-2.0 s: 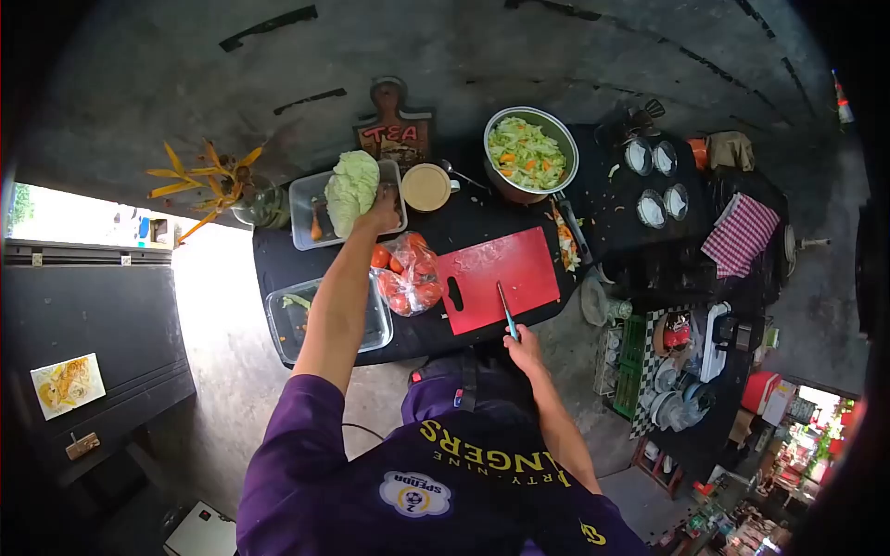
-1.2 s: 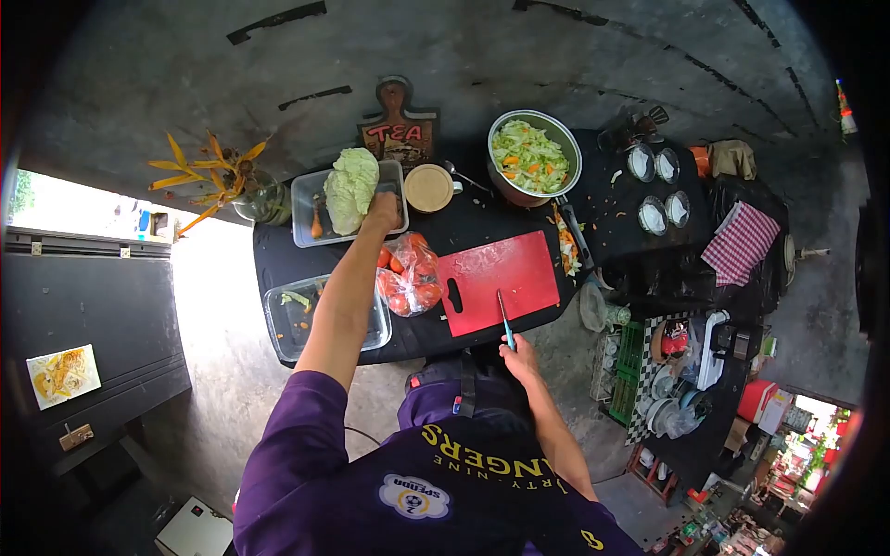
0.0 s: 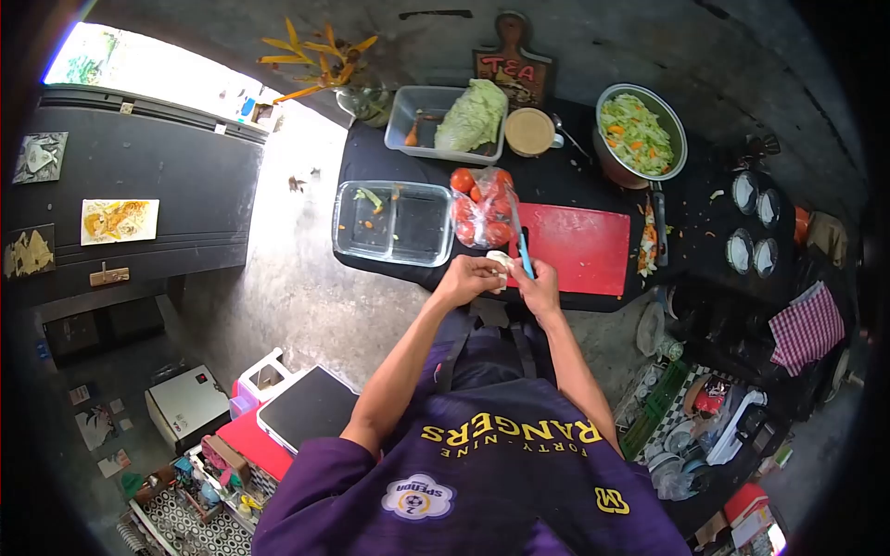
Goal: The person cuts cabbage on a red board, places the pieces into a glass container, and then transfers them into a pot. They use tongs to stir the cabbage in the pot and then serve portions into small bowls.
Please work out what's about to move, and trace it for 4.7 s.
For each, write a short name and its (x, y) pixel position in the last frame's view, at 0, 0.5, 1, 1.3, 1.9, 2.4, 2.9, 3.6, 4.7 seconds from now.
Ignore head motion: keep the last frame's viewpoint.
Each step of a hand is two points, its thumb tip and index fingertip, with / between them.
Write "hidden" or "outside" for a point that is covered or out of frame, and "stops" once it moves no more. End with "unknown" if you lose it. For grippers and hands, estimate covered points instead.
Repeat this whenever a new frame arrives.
knife with light blue handle: (520, 239) (431, 219) (462, 248) (472, 245) (445, 245) (380, 215) (385, 208) stops
white garlic chunk: (498, 261) (413, 235) (440, 252) (451, 252) (427, 246) (377, 222) (377, 221) (375, 225) hidden
pale green vegetable strip: (369, 197) (369, 197) (369, 197) (369, 197) (369, 197) (369, 197) (369, 197) (369, 197) (377, 224)
left hand: (503, 281)/(503, 274) (392, 244)/(388, 238) (413, 246)/(414, 234) (425, 241)/(429, 231) (405, 228)/(407, 222) (368, 225)/(375, 210) (372, 218)/(375, 214) (370, 222)/(374, 213) (368, 226)/(374, 219)
right hand: (511, 264)/(512, 269) (416, 240)/(426, 244) (443, 258)/(452, 262) (456, 261)/(463, 262) (429, 258)/(435, 261) (372, 230)/(382, 230) (376, 230)/(384, 234) stops

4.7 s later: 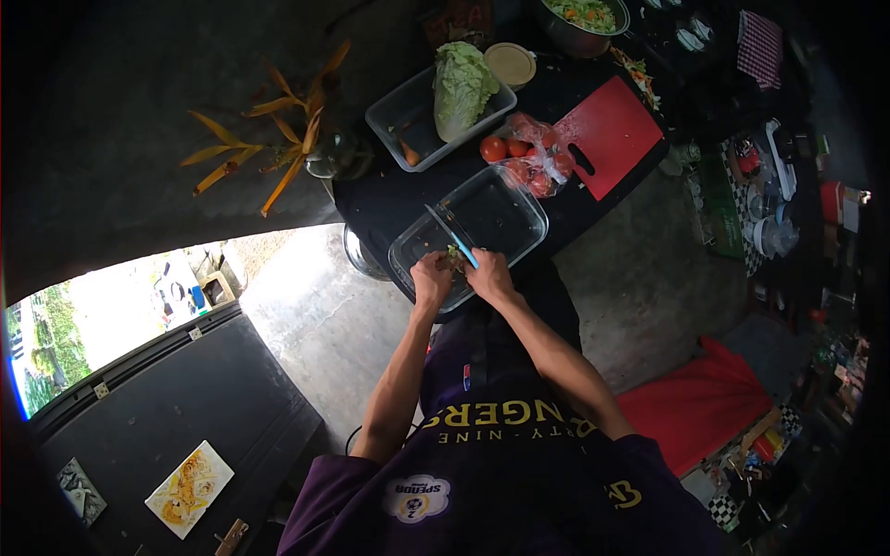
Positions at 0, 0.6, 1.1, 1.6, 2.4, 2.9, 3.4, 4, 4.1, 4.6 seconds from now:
knife with light blue handle: (452, 235) (512, 223) (517, 229) (534, 198) (640, 105) (640, 124) (638, 104) (642, 138) (639, 138) (641, 153)
white garlic chunk: hidden (459, 236) (455, 230) (503, 215) (634, 124) (609, 107) (609, 107) (614, 125) stops
small white garlic clove: hidden hidden hidden hidden (631, 134) (635, 143) (631, 114) stops
pale green vegetable strip: (453, 256) (445, 235) (465, 235) (488, 219) (586, 147) (583, 147) (574, 124) stops
left hand: (449, 264)/(446, 254) (452, 239)/(451, 242) (455, 236)/(454, 232) (502, 220)/(502, 214) (608, 145)/(597, 138) (607, 147)/(591, 142) (602, 131)/(580, 122) (616, 131)/(610, 126) stops
right hand: (464, 261)/(474, 264) (509, 247)/(508, 248) (507, 260)/(510, 250) (527, 231)/(526, 224) (647, 131)/(640, 124) (646, 143)/(644, 139) (644, 118)/(641, 110) (657, 153)/(652, 155) (654, 152)/(651, 156) (658, 169)/(661, 174)

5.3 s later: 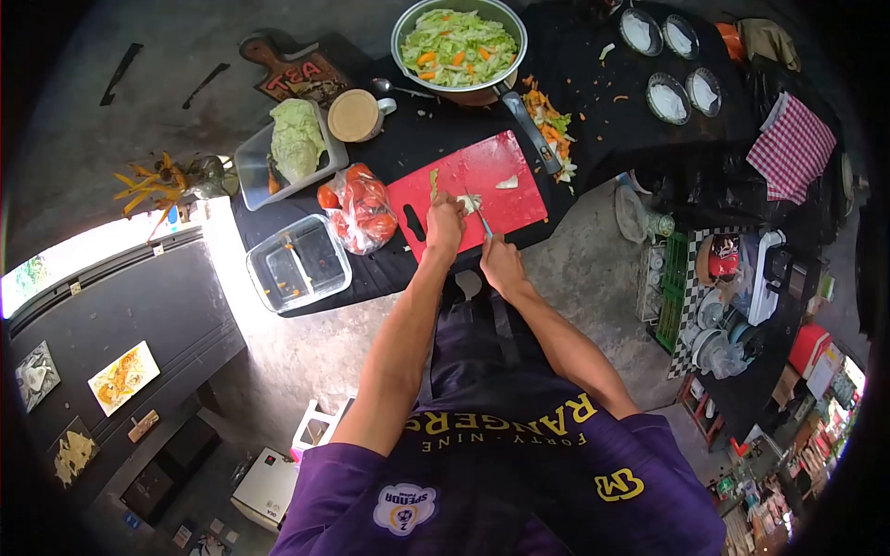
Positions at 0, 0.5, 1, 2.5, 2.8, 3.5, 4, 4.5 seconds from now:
knife with light blue handle: (481, 217) (481, 215) (482, 216) (494, 223) (484, 216) (494, 227) (491, 215) (499, 197)
right hand: (487, 237)/(496, 246) (492, 242)/(504, 244) (492, 235)/(504, 244) (507, 244)/(511, 253) (492, 234)/(504, 243) (509, 245)/(520, 248) (502, 232)/(512, 237) (505, 217)/(515, 228)

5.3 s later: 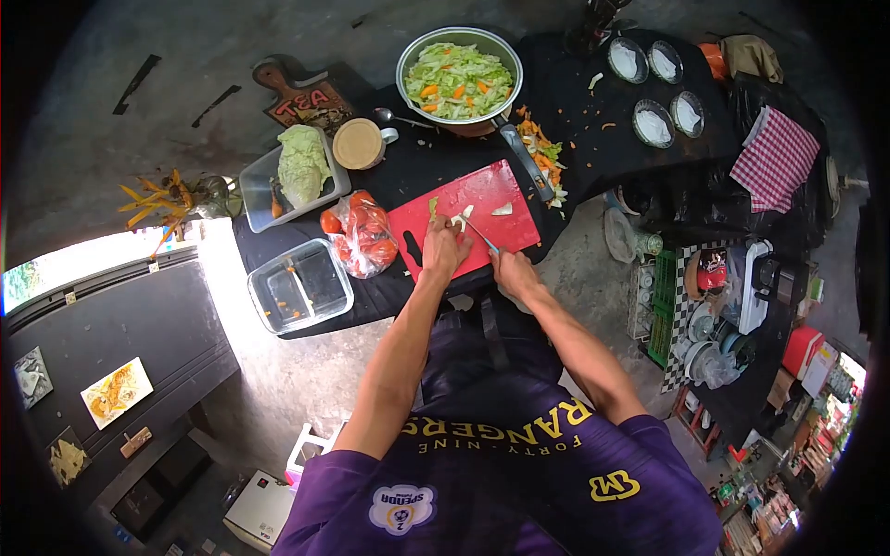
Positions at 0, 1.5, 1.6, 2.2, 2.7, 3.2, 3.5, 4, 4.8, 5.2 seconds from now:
knife with light blue handle: (483, 238) (484, 222) (483, 232) (501, 248) (497, 254) (490, 246) (486, 244) (493, 249) stops
right hand: (493, 253)/(502, 260) (493, 238)/(504, 249) (494, 243)/(506, 252) (504, 263)/(507, 276) (501, 268)/(503, 283) (503, 264)/(505, 275) (495, 259)/(496, 271) (503, 264)/(507, 276) (502, 263)/(512, 273) (505, 256)/(514, 263)

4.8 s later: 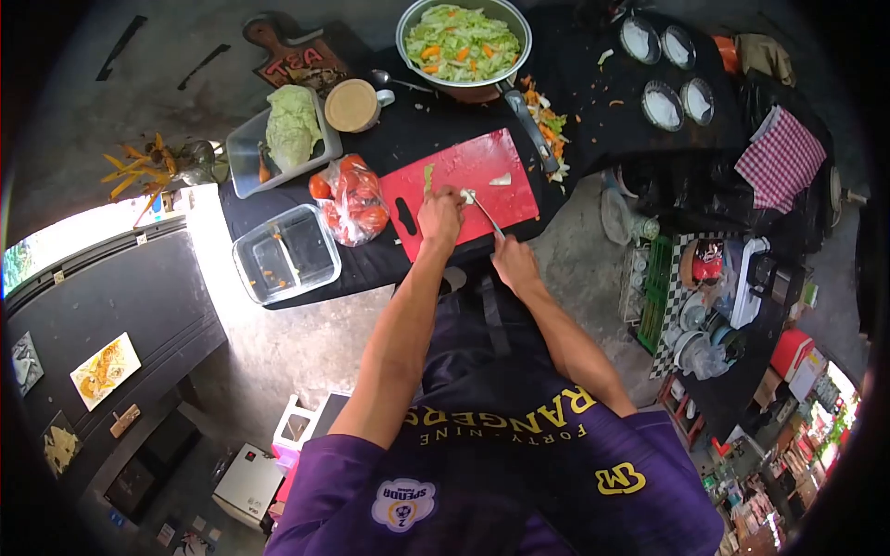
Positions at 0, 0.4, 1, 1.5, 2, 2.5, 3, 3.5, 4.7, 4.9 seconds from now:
knife with light blue handle: (488, 217) (490, 214) (487, 182) (527, 204) (552, 224) (485, 200) (467, 217) (478, 231) (462, 222) (479, 245)
white garlic chunk: (467, 196) (465, 198) (478, 207) (510, 243) (526, 239) (452, 198) stops
left hand: (459, 205)/(461, 201) (457, 206)/(457, 201) (473, 215)/(468, 209) (499, 244)/(494, 244) (495, 177)/(491, 147) (448, 203)/(440, 197) (447, 211)/(452, 198) (449, 205)/(451, 199) (439, 202)/(441, 201) (442, 201)/(444, 199)
right hand: (498, 236)/(507, 247) (502, 228)/(511, 237) (474, 210)/(479, 208) (514, 236)/(511, 241) (533, 243)/(528, 242) (480, 218)/(482, 229) (472, 235)/(477, 248) (487, 250)/(492, 262) (465, 236)/(473, 250) (484, 263)/(490, 279)

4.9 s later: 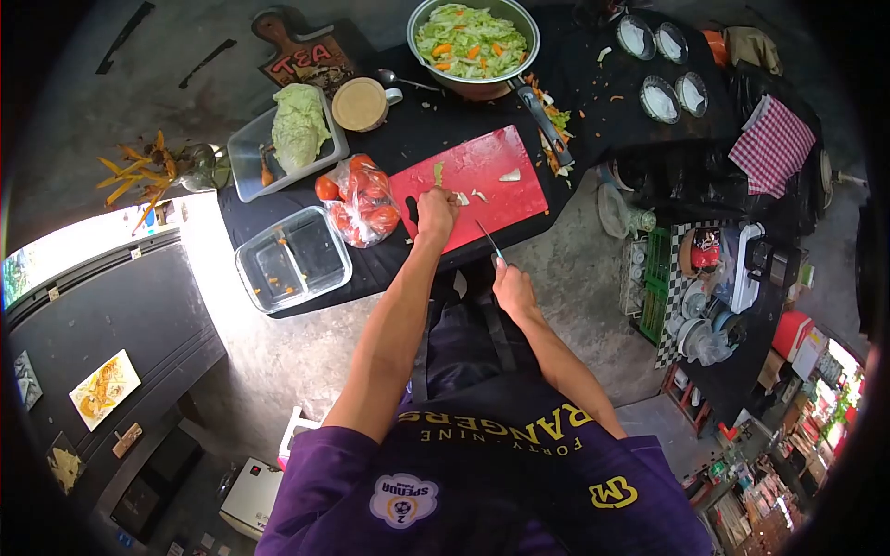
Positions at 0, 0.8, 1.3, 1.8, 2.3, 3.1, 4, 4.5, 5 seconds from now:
knife with light blue handle: (491, 242) (472, 226) (478, 235) (533, 199) (524, 197) (539, 215) (534, 221) (516, 200) (500, 186)
pale green vegetable strip: (438, 174) (438, 174) (438, 174) (438, 174) (438, 174) (438, 174) (438, 174) (438, 174) (461, 198)
left hand: (453, 199)/(454, 197) (450, 202)/(449, 198) (441, 189)/(443, 183) (509, 183)/(505, 178) (509, 186)/(505, 181) (499, 193)/(498, 188) (496, 183)/(493, 178) (440, 196)/(439, 195) (454, 207)/(451, 197)
right hand: (497, 259)/(502, 275) (478, 241)/(483, 261) (494, 242)/(510, 247) (545, 216)/(541, 238) (537, 209)/(543, 220) (550, 227)/(557, 238) (549, 233)/(556, 240) (528, 212)/(538, 223) (509, 195)/(514, 213)

